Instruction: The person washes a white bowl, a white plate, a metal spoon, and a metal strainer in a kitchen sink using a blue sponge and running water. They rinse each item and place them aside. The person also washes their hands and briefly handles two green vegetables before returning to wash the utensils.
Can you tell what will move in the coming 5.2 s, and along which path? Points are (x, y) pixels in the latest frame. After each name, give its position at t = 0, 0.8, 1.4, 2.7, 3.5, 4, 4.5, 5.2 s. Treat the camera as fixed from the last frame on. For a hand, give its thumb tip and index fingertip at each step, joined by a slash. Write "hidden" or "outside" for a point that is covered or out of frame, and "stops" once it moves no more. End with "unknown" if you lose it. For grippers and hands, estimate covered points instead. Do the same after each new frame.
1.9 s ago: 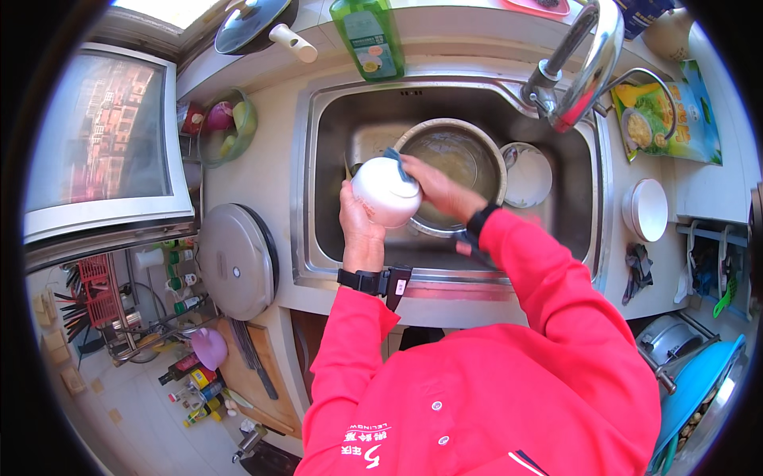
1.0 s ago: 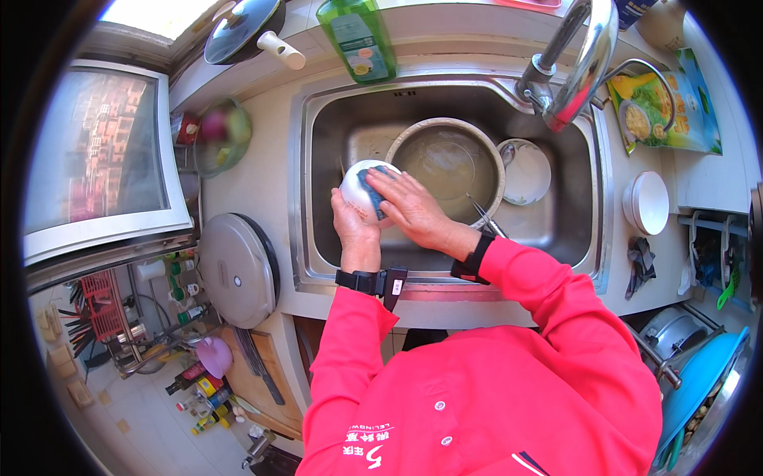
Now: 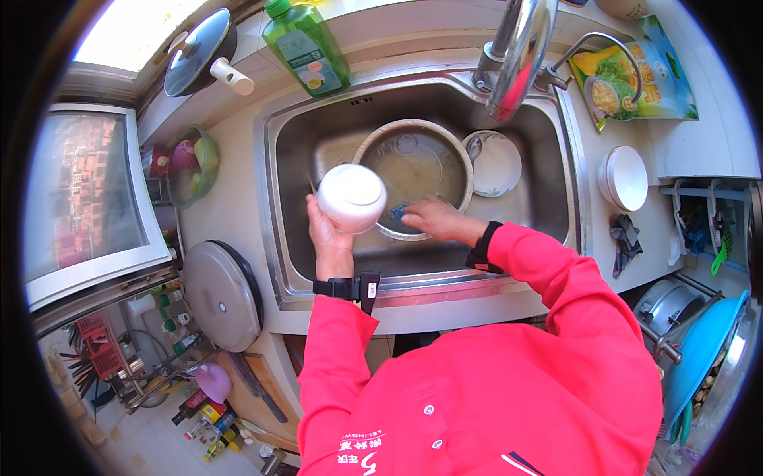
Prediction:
small white bowl with red pattern: (352, 198) (415, 168) (416, 177) (640, 176) stops
white plate with leaf pattern: (492, 164) (492, 164) (492, 164) (492, 164) (492, 164) (484, 169) (498, 172) (476, 161)
metal spoon: (475, 151) (475, 151) (475, 151) (475, 151) (475, 151) (475, 151) (485, 167) (449, 172)
right hand: (405, 223)/(407, 208) (420, 198)/(420, 189) (414, 202)/(414, 191) (617, 202)/(619, 192) (540, 172)/(545, 156) (502, 185)/(499, 183) (515, 191)/(514, 186) (505, 171)/(502, 169)

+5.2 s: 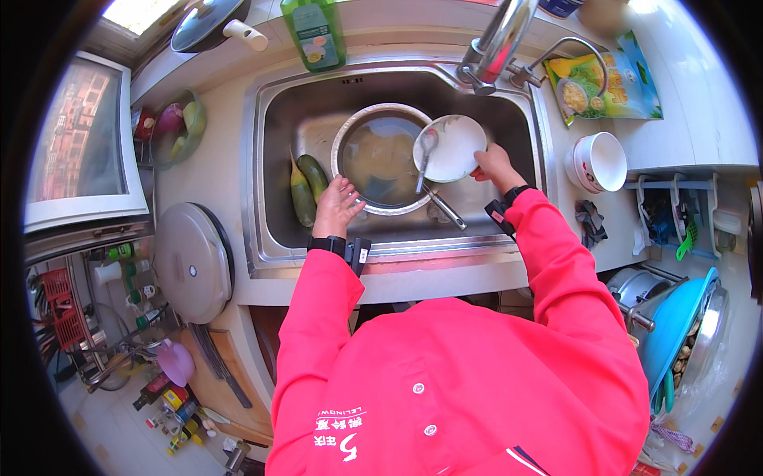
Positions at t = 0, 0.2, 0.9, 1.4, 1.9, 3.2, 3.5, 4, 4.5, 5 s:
blue sponge: (381, 190) (380, 189) (374, 186) (371, 184) (379, 181) (371, 159) (331, 185) (340, 171) (330, 157) (332, 176)
white plate with leaf pattern: (451, 148) (434, 145) (340, 175) (321, 176) (326, 175) (332, 174) (343, 164) (347, 162) (357, 161) (347, 164)
metal spoon: (426, 155) (391, 166) hidden hidden hidden hidden hidden hidden hidden hidden
left hand: (339, 174)/(347, 180) (340, 176)/(348, 183) (310, 175)/(320, 178) (288, 177)/(300, 176) (295, 180)/(308, 175) (303, 184)/(316, 178) (310, 174)/(328, 171) (310, 176)/(330, 168) (313, 171)/(332, 168) (307, 171)/(321, 169)
right hand: (478, 157)/(475, 157) (457, 139)/(462, 133) (396, 166)/(395, 163) (384, 198)/(384, 197) (391, 199)/(391, 197) (374, 151)/(367, 147) (337, 205)/(327, 184) (359, 216)/(335, 186) (333, 198)/(320, 180) (344, 219)/(330, 201)

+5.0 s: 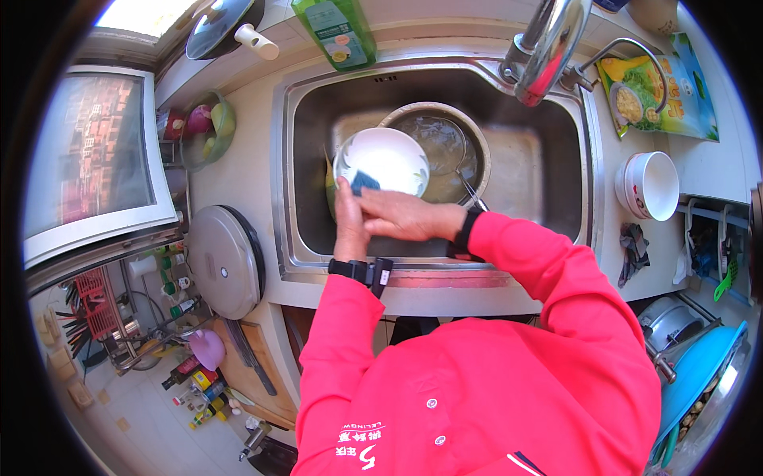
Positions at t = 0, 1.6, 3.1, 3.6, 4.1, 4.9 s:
blue sponge: (364, 183) (372, 182) hidden hidden (374, 152) (376, 130)
left hand: (339, 176)/(355, 172) (337, 178)/(356, 168) (335, 173)/(358, 165) (329, 170)/(351, 169) (348, 160)/(371, 168) (339, 147)/(365, 156)
right hand: (374, 231)/(362, 210) (387, 206)/(372, 198) (429, 145)/(415, 141) (440, 163)/(434, 154) (380, 178)/(366, 163) (382, 146)/(374, 128)

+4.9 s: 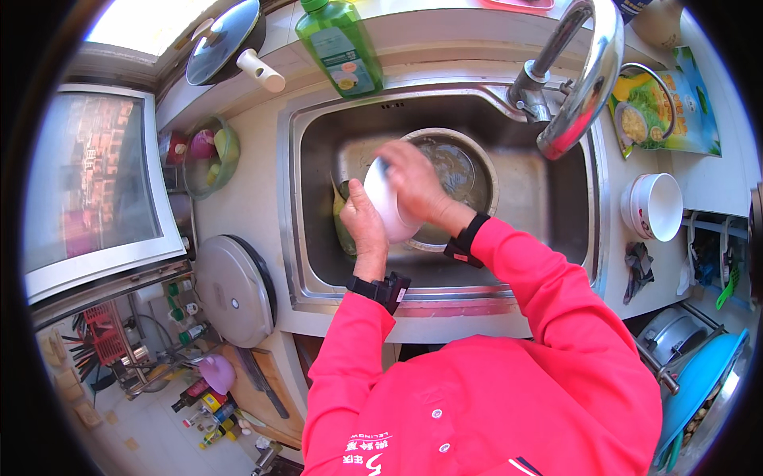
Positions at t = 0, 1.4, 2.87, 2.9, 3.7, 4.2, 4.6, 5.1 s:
blue sponge: (385, 161) (413, 154) (350, 171) (358, 167) (376, 156) (364, 183) (384, 194) (448, 222)
white plate with leaf pattern: (390, 200) (381, 190) (378, 209) (377, 210) (376, 199) (369, 202) (361, 202) (429, 182)
left hand: (349, 180)/(374, 187) (319, 187)/(344, 172) (332, 193)/(353, 186) (334, 193)/(353, 187) (332, 186)/(354, 182) (326, 194)/(344, 186) (318, 192)/(336, 183) (442, 201)/(431, 200)
right hand: (392, 178)/(383, 159) (418, 161)/(408, 146) (360, 194)/(351, 172) (358, 190)/(351, 171) (379, 173)/(370, 154) (373, 213)/(364, 181) (390, 224)/(383, 190) (463, 163)/(455, 172)

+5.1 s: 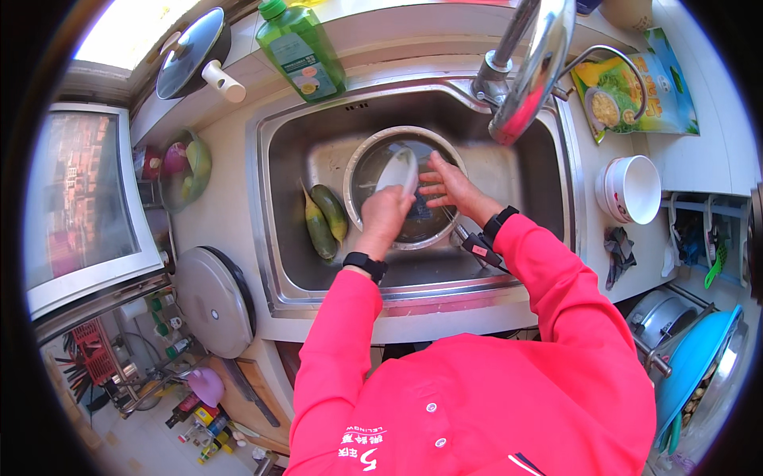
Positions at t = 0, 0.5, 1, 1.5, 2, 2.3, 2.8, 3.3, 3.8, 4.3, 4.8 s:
white plate with leaf pattern: (397, 181) (389, 182) (392, 188) (401, 174) (419, 187) (471, 197) (602, 215) (647, 190) stops
left hand: (411, 198)/(400, 199) (396, 214)/(395, 205) (372, 202)/(366, 196) (386, 190)/(375, 183) (390, 180)/(389, 181) (438, 211)/(429, 214) (380, 202)/(373, 203) (374, 211)/(367, 211) (381, 218)/(375, 217) (377, 220)/(372, 218) (367, 211)/(370, 217)
right hand: (431, 160)/(424, 169) (427, 182)/(432, 170) (425, 178)/(429, 185) (445, 154)/(441, 143) (471, 192)/(463, 179) (511, 212)/(512, 192) (605, 230)/(609, 213) (642, 213)/(640, 200) (647, 204)/(636, 198) (666, 223)/(638, 215) (490, 226)/(489, 219)

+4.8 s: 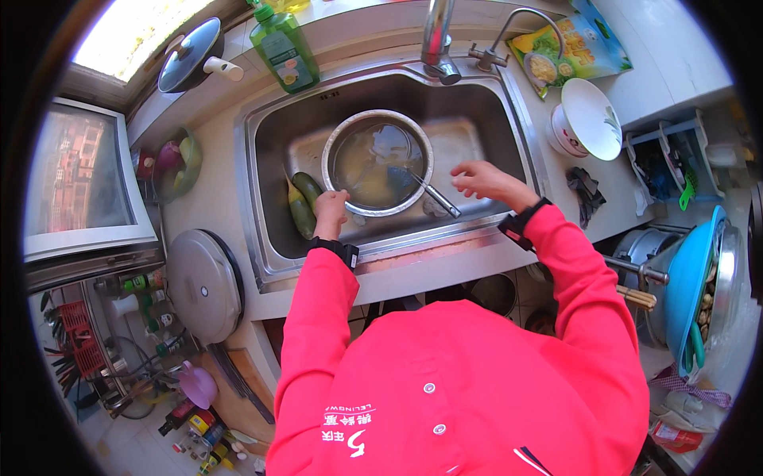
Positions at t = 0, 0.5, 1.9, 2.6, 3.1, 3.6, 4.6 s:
blue sponge: (399, 180) hidden (366, 141) (357, 143) (361, 130) (351, 181) (373, 144)
metal spoon: hidden hidden (368, 168) (358, 171) (357, 163) (363, 183) (364, 173)
left hand: (345, 190)/(348, 196) (362, 183)/(361, 184) (367, 185)/(374, 191) (359, 190)/(366, 196) (349, 185)/(357, 192) (344, 190)/(339, 197) (350, 193)/(353, 202)
right hand: (456, 180)/(455, 177) (398, 197)/(399, 197) (365, 146)/(360, 153) (357, 151)/(353, 154) (365, 144)/(366, 142) (364, 183)/(363, 182) (374, 152)/(377, 151)

